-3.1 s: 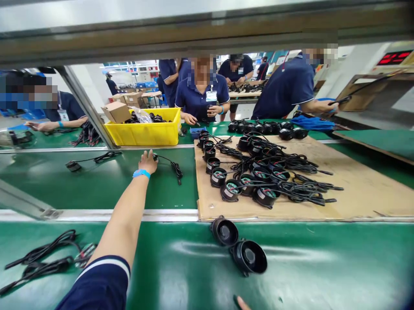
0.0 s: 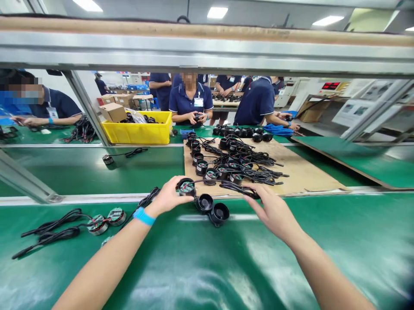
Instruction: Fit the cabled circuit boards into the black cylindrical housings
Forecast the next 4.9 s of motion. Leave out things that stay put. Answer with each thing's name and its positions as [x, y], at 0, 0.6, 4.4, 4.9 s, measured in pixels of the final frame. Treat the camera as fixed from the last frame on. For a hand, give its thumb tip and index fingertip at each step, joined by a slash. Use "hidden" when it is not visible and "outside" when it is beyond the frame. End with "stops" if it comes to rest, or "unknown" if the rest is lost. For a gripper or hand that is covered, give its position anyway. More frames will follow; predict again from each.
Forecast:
black housing with cabled board inside: [186, 188] [196, 174] hidden hidden
round circuit board with black cable: [108, 160] [108, 160] [175, 190] [192, 295]
left hand: [192, 200]/[191, 182] [199, 184]/[200, 167] [176, 200]/[174, 189] outside/[192, 279]
right hand: [247, 198]/[243, 188] [242, 166]/[236, 161] unknown

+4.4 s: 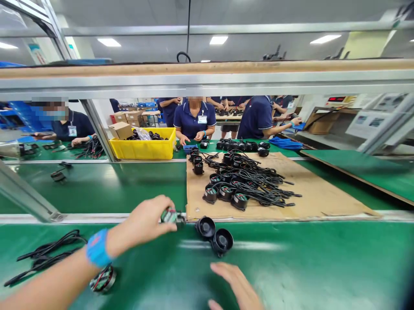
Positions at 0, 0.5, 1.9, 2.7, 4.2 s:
round circuit board with black cable: [170, 217] outside outside outside outside
black cylindrical housing: [206, 227] [206, 227] [206, 227] [207, 230] outside
left hand: [174, 225]/[173, 212] outside outside [211, 253]/[207, 214] outside/[197, 305]

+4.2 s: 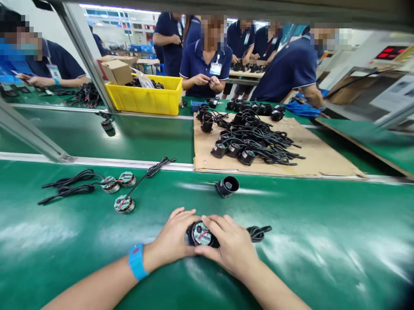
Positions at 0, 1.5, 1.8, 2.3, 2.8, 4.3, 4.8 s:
round circuit board with black cable: [202, 233] [196, 223] [198, 234] [198, 234] [200, 235] [201, 230] [200, 231]
black cylindrical housing: [196, 234] [195, 225] [197, 235] [198, 235] [199, 236] [200, 231] [199, 230]
round circuit board with black cable: [107, 126] [107, 126] [107, 126] [107, 126] [107, 126] [107, 126] [165, 129]
left hand: [208, 263]/[205, 227] [205, 255]/[200, 218] [203, 256]/[199, 218] [203, 257]/[200, 228] [202, 248]/[203, 231] [207, 258]/[203, 218] [172, 136]/[168, 126]
right hand: [198, 260]/[204, 224] [227, 224]/[225, 222] [227, 223]/[227, 223] [220, 235]/[226, 227] [208, 247]/[209, 228] [201, 238]/[202, 216] [201, 235]/[200, 216]

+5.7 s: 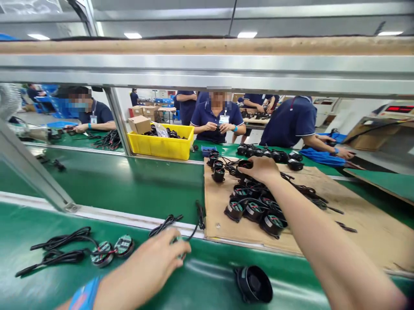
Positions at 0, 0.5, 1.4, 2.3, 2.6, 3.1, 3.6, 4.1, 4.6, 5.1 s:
black cylindrical housing: [254, 284] [254, 284] [254, 284] [254, 284] [254, 284] [254, 284] outside outside stops
round circuit board with black cable: [179, 248] [178, 292] outside outside outside hidden hidden hidden hidden hidden
right hand: [240, 168]/[251, 164] [235, 170]/[244, 174] outside outside outside outside outside outside outside outside

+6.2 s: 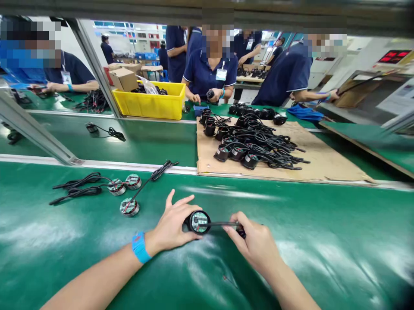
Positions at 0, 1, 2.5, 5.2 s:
left hand: [204, 240]/[202, 210] [208, 246]/[205, 213] [183, 196]/[189, 208] unknown
right hand: [226, 224]/[231, 224] [228, 223]/[232, 215] [202, 233]/[203, 213] unknown

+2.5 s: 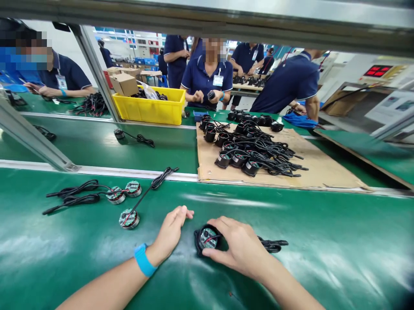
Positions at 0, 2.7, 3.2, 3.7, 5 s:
round circuit board with black cable: [119, 134] hidden hidden [296, 268] [201, 270]

